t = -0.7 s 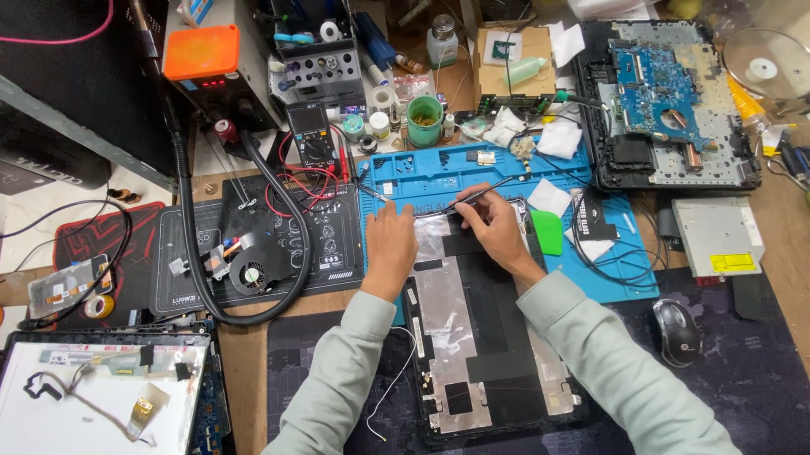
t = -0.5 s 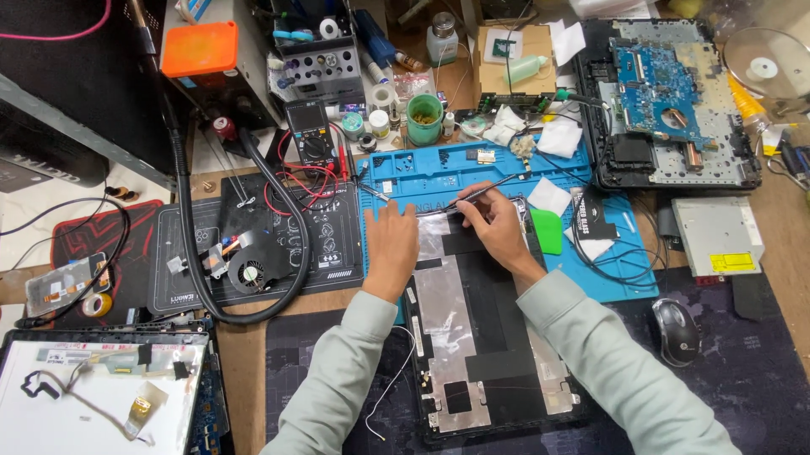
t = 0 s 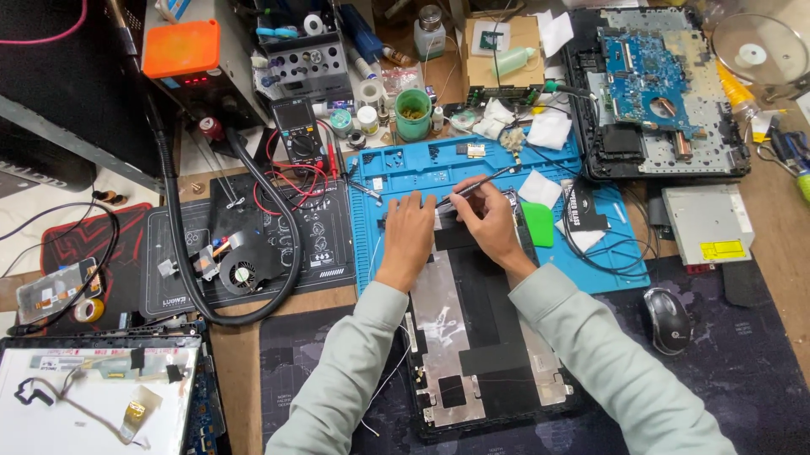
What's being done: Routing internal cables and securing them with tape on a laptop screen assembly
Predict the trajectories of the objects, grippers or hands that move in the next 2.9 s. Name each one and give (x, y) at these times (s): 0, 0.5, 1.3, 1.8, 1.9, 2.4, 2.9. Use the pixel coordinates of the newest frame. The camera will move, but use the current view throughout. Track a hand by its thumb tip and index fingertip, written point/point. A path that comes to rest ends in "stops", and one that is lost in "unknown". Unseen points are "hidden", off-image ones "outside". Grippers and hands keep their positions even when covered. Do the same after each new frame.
metal tweezers: (481, 183) (487, 183) (482, 189) (485, 187) (486, 187) (487, 187) (544, 200)
left hand: (423, 221)/(430, 204) (429, 216)/(432, 205) (433, 215)/(436, 201) (434, 217)/(437, 201) (434, 217)/(437, 201) (434, 219)/(437, 201) (445, 216)/(430, 202)
right hand: (455, 197)/(454, 191) (475, 194)/(474, 184) (464, 199)/(460, 190) (468, 198)/(463, 191) (468, 198)/(464, 191) (470, 198)/(467, 189) (531, 205)/(524, 219)

